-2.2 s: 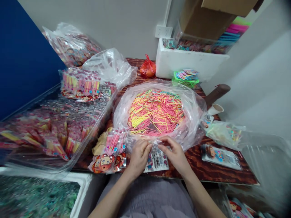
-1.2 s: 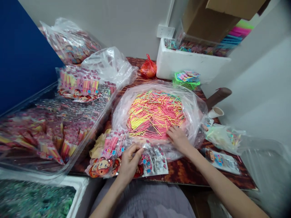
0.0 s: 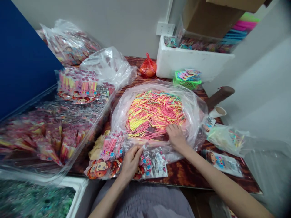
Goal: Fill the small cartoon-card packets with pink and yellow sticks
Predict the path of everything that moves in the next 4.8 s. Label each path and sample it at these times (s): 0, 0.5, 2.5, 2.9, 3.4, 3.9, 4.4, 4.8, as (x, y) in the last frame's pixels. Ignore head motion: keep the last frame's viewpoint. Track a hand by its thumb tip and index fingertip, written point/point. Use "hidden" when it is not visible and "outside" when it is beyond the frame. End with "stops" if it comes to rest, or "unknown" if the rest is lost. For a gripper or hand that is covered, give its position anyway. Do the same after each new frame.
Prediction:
cartoon-card packet: (142, 162) (144, 164) (164, 153) (142, 159) (138, 159) (138, 161) (137, 163) (136, 164)
bunch of pink sticks: hidden (166, 123) (170, 136) (165, 137) (167, 134) (171, 129) (162, 142) (160, 144)
left hand: (142, 149)/(143, 155) (145, 150)/(143, 158) (169, 137)/(170, 142) (144, 139)/(144, 139) (138, 143)/(140, 143) (139, 145)/(140, 146) (136, 144)/(135, 152) (137, 149)/(137, 153)
right hand: (168, 131)/(165, 132) (167, 125)/(163, 119) unknown

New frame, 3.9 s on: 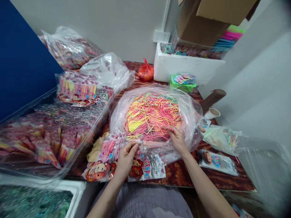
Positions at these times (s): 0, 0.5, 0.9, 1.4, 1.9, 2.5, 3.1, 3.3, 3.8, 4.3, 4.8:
cartoon-card packet: (137, 161) (136, 163) (135, 164) (137, 163) (139, 164) (137, 163) (133, 166) (135, 164) (135, 164) (134, 164) (137, 171)
bunch of pink sticks: (168, 130) (160, 141) (158, 143) (157, 144) (151, 133) (146, 139) (136, 150) (137, 151) (138, 153) (138, 153) (138, 170)
left hand: (138, 145)/(139, 147) (135, 145)/(134, 152) (136, 149)/(135, 153) (137, 151)/(139, 149) (141, 151)/(144, 151) (137, 150)/(140, 145) (138, 155)/(138, 146) (136, 155)/(140, 155) (136, 154)/(142, 150) (135, 153)/(141, 148) (137, 161)/(140, 157)
right hand: (167, 130)/(164, 129) (160, 142)/(153, 141) (157, 145)/(151, 144) (156, 146)/(151, 145) (157, 126)/(153, 127) (146, 143)/(146, 129) (147, 151)/(142, 152) (145, 151)/(141, 151) (143, 151)/(138, 149) (143, 154)/(138, 153) (139, 155)/(135, 157)

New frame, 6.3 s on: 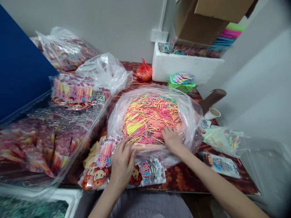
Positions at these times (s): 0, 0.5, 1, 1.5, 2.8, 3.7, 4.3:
cartoon-card packet: (144, 173) (144, 173) (144, 173) (144, 173) (143, 166) (136, 163) (136, 164)
bunch of pink sticks: hidden (163, 130) (162, 132) (163, 142) (163, 142) (161, 146) (160, 147)
left hand: (134, 150)/(136, 142) (144, 148)/(147, 143) (154, 136)/(151, 126) (154, 155)/(156, 145) (141, 153)/(146, 148) (134, 147)/(136, 144) (136, 148)/(137, 145)
right hand: (164, 135)/(162, 134) (167, 131)/(163, 131) (162, 134)/(159, 132) (161, 142)/(159, 143) (161, 143)/(158, 141) (160, 147)/(156, 146) (158, 147)/(155, 147)

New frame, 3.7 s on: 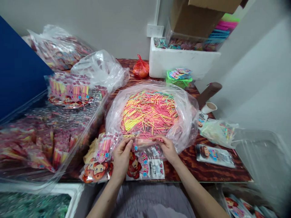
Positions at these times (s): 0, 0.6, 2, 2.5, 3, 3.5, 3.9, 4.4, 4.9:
cartoon-card packet: (134, 157) (135, 157) (135, 160) (138, 160) (134, 162) (129, 169) (105, 170) (100, 158) (107, 155)
bunch of pink sticks: (158, 140) (157, 141) (163, 119) (153, 130) (141, 140) (132, 164) (108, 164) (101, 152) (109, 146)
left hand: (132, 142)/(133, 139) (134, 142)/(135, 140) (137, 148)/(140, 147) (139, 149)/(142, 147) (136, 149)/(139, 146) (133, 154)/(134, 148) (107, 154)/(108, 156) (95, 146)/(95, 146) (103, 138)/(105, 140)
right hand: (157, 140)/(153, 140) (155, 141)/(152, 141) (161, 119)/(160, 121) (155, 124)/(153, 125) (143, 136)/(141, 133) (134, 150)/(129, 153) (133, 151)/(127, 146) (146, 139)/(146, 133) (145, 133)/(144, 131)

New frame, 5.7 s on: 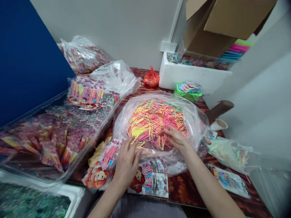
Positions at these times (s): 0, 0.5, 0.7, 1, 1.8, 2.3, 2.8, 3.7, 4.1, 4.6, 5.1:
cartoon-card packet: (145, 180) (145, 180) (145, 180) (145, 180) (146, 180) (143, 170) (141, 169) (136, 170) (138, 171) (136, 172) (138, 171)
bunch of pink sticks: (166, 133) (170, 140) (163, 145) (163, 146) (163, 150) (165, 150) (164, 151) (166, 141) (162, 137) (170, 141) (166, 149)
left hand: (138, 150)/(139, 142) (152, 150)/(154, 142) (151, 151)/(153, 143) (164, 158)/(163, 140) (149, 162)/(149, 166) (144, 154)/(147, 147) (143, 151)/(142, 157) (137, 151)/(136, 158) (138, 153)/(136, 158) (137, 155)/(137, 155) (139, 155)/(137, 159)
right hand: (163, 129)/(164, 130) (169, 138)/(167, 137) (164, 144)/(162, 145) (158, 148)/(156, 148) (163, 150)/(157, 149) (165, 151)/(158, 149) (164, 151)/(158, 150) (164, 141)/(165, 144) (162, 138)/(160, 137) (167, 137)/(169, 136) (164, 148)/(162, 149)

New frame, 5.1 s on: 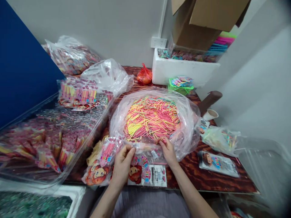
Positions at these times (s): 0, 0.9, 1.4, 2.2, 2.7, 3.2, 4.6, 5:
cartoon-card packet: (135, 163) (132, 169) (129, 168) (109, 160) (108, 160) (109, 160) (113, 158) (113, 156)
bunch of pink sticks: (162, 141) (145, 137) (131, 155) (110, 151) (106, 152) (107, 152) (113, 148) (113, 147)
left hand: (135, 149)/(133, 153) (135, 154)/(138, 154) (130, 155)/(134, 152) (102, 149)/(104, 147) (97, 151)/(101, 148) (98, 152)/(102, 149) (107, 144)/(105, 137) (116, 154)/(109, 140)
right hand: (160, 141)/(158, 142) (145, 133)/(141, 135) (136, 145)/(134, 139) (140, 136)/(138, 136) (113, 141)/(110, 140) (109, 143)/(106, 142) (133, 131)/(131, 132) (140, 135)/(137, 132)

